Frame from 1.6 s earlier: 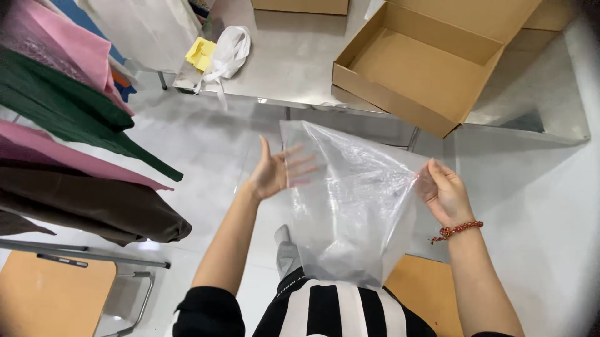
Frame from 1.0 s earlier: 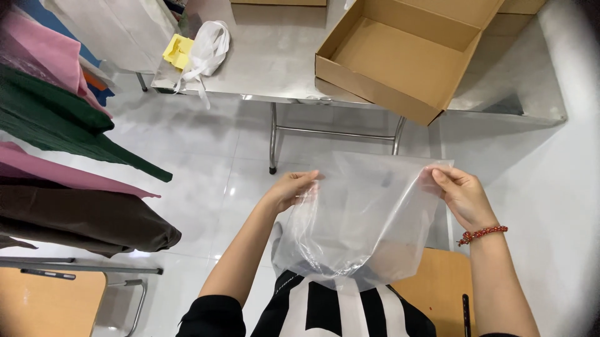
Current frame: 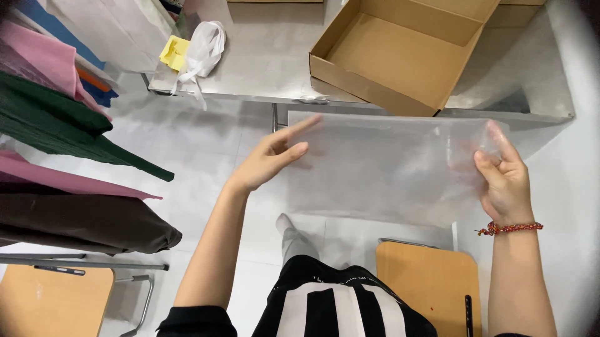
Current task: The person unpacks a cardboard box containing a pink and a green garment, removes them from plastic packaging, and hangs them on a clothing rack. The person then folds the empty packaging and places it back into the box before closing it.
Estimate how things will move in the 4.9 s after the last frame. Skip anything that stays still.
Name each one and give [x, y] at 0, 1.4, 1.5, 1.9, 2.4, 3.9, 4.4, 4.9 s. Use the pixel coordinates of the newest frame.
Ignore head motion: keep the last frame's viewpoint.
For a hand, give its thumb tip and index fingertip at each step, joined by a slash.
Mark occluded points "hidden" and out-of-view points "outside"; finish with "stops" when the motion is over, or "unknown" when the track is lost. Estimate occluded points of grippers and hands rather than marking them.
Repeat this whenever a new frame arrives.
clear plastic bag: [389, 168] outside outside outside stops
plain cardboard box: [394, 51] [394, 51] [394, 51] [392, 58] [396, 49] [405, 3] outside outside
left hand: [306, 145]/[317, 118] outside outside [324, 39]/[344, 20] [318, 44]/[330, 23] outside outside outside
right hand: [478, 155]/[491, 126] [548, 123]/[544, 122] [524, 131]/[518, 130] [532, 97]/[568, 120] outside [491, 5]/outside outside outside

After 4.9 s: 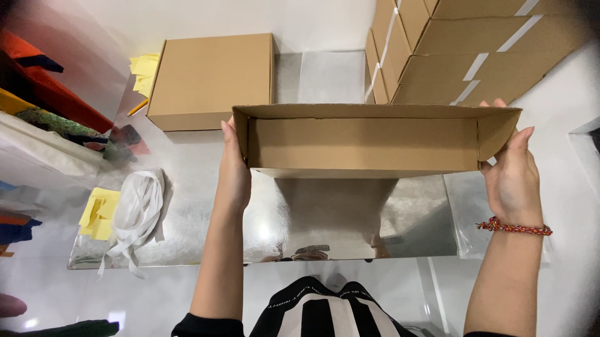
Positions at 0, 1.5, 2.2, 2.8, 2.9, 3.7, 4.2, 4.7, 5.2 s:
plain cardboard box: [367, 140] [335, 137] [194, 98] [193, 52] [194, 62] stops
left hand: [223, 123]/[252, 103] [202, 150]/[194, 134] [135, 133]/[98, 122] [165, 107]/[131, 80] [166, 118]/[133, 108] [204, 92]/[221, 88] [408, 84]/[437, 42] outside outside
right hand: [532, 129]/[498, 102] [453, 148]/[484, 113] [252, 130]/[280, 88] [243, 88]/[273, 70] [248, 102]/[276, 98] [297, 119]/[293, 112] [438, 127]/[429, 118] [495, 117]/[485, 108] [511, 137]/[498, 126]

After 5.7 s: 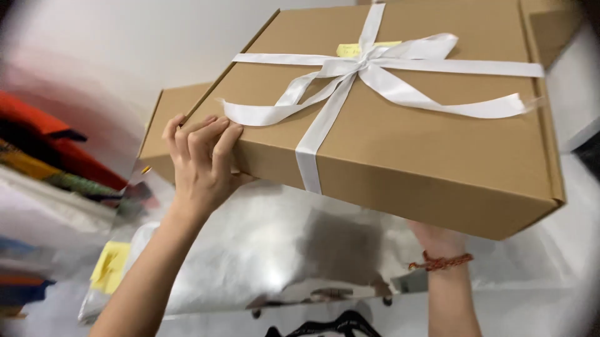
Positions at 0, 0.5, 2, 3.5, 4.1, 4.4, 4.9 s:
cardboard gift box: [375, 112] [300, 241] [292, 226] stops
white ribbon: [361, 64] [284, 226] [293, 224] stops
yellow paper note: [361, 49] [269, 221] [253, 200] [120, 215] [115, 214] [110, 217] [108, 218]
left hand: [250, 150]/[242, 122] [210, 285]/[218, 273] [251, 210]/[252, 206] [142, 218]/[139, 213] [151, 225]/[149, 204] [148, 229]/[152, 211] [147, 228]/[150, 214]
right hand: [433, 205]/[429, 214] [396, 276]/[386, 273] [301, 208]/[303, 191] [172, 207]/[180, 198] [174, 219]/[173, 205] [169, 225]/[170, 204] [168, 223]/[167, 208]

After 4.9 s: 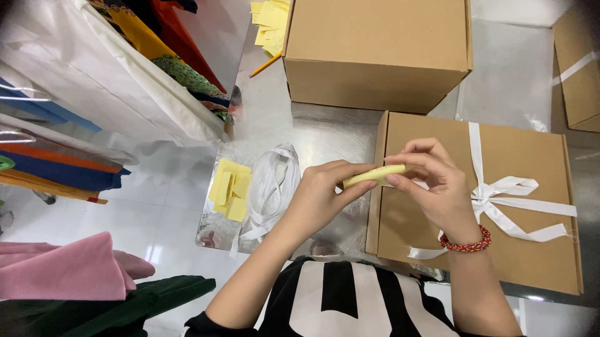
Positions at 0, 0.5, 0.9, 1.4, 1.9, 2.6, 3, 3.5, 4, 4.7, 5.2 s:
yellow paper note: [373, 175] [375, 179] [374, 181] [376, 181] [375, 189] [357, 194] [298, 219] [243, 247] [215, 200] [227, 192] [228, 188]
left hand: [372, 185]/[377, 166] [366, 177]/[372, 170] [369, 184]/[370, 170] [371, 185]/[375, 172] [366, 185]/[372, 183] [349, 187]/[346, 189] [288, 220]/[289, 217] [232, 253]/[231, 248] [210, 212]/[211, 214] [227, 201]/[222, 202] [231, 207]/[230, 201]
right hand: [387, 179]/[389, 159] [390, 174]/[389, 161] [389, 176]/[388, 163] [391, 179]/[392, 163] [402, 171]/[389, 169] [363, 185]/[370, 181] [308, 208]/[309, 202] [248, 232]/[249, 224] [251, 210]/[251, 199] [250, 191]/[238, 183] [251, 183]/[241, 182]

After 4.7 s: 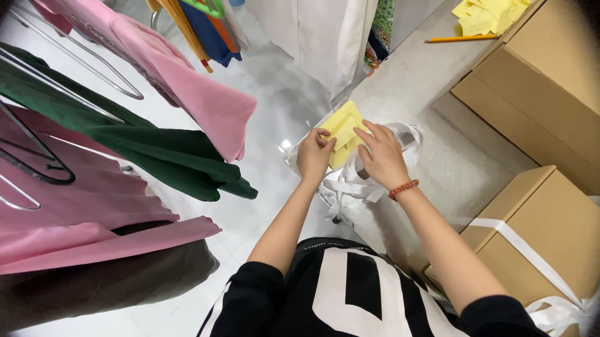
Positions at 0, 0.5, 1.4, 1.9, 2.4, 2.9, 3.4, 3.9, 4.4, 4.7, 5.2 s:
white ribbon: [572, 309] [572, 309] [572, 309] [572, 309] [572, 309] [572, 309] [577, 306] outside outside outside outside
left hand: [335, 141]/[329, 138] [330, 147]/[333, 142] [330, 144]/[331, 139] [336, 142]/[335, 136] [416, 193]/[421, 188] [501, 311]/[508, 301] [454, 287]/[453, 287] [372, 277]/[371, 268] outside outside outside
right hand: [362, 146]/[354, 132] [357, 139]/[347, 132] [409, 167]/[397, 151] [418, 188]/[408, 173] [486, 262]/[482, 247] outside outside outside outside outside outside

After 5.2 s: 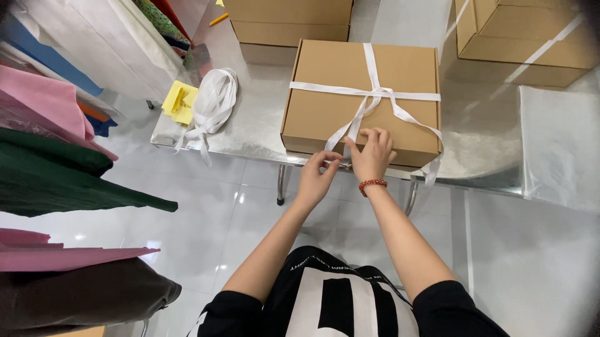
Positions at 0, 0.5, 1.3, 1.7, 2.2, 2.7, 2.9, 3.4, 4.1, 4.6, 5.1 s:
cardboard gift box: [364, 98] [364, 98] [364, 98] [364, 98] [364, 98] [364, 98] [364, 98] [367, 102] [379, 103] [387, 141] [407, 181]
white ribbon: [378, 93] [374, 98] [385, 95] [383, 90] [367, 98] [364, 70] [317, 51] [328, 90] [332, 86] [383, 109] [334, 78]
left hand: [338, 161]/[341, 159] [345, 158]/[343, 150] [369, 155]/[373, 151] [355, 118]/[354, 107] [348, 79]/[347, 73] outside outside [295, 107]/[282, 105] [306, 106]/[285, 92] [381, 116]/[375, 109] [343, 29]/[344, 32]
right hand: [346, 137]/[360, 137] [351, 168]/[356, 165] [561, 201]/[563, 190] [437, 134]/[436, 127] [370, 93]/[372, 95] [390, 71]/[391, 65] [403, 92]/[398, 92] [386, 154]/[375, 162] [394, 123]/[397, 147] [433, 147]/[431, 159] [491, 172]/[483, 175]

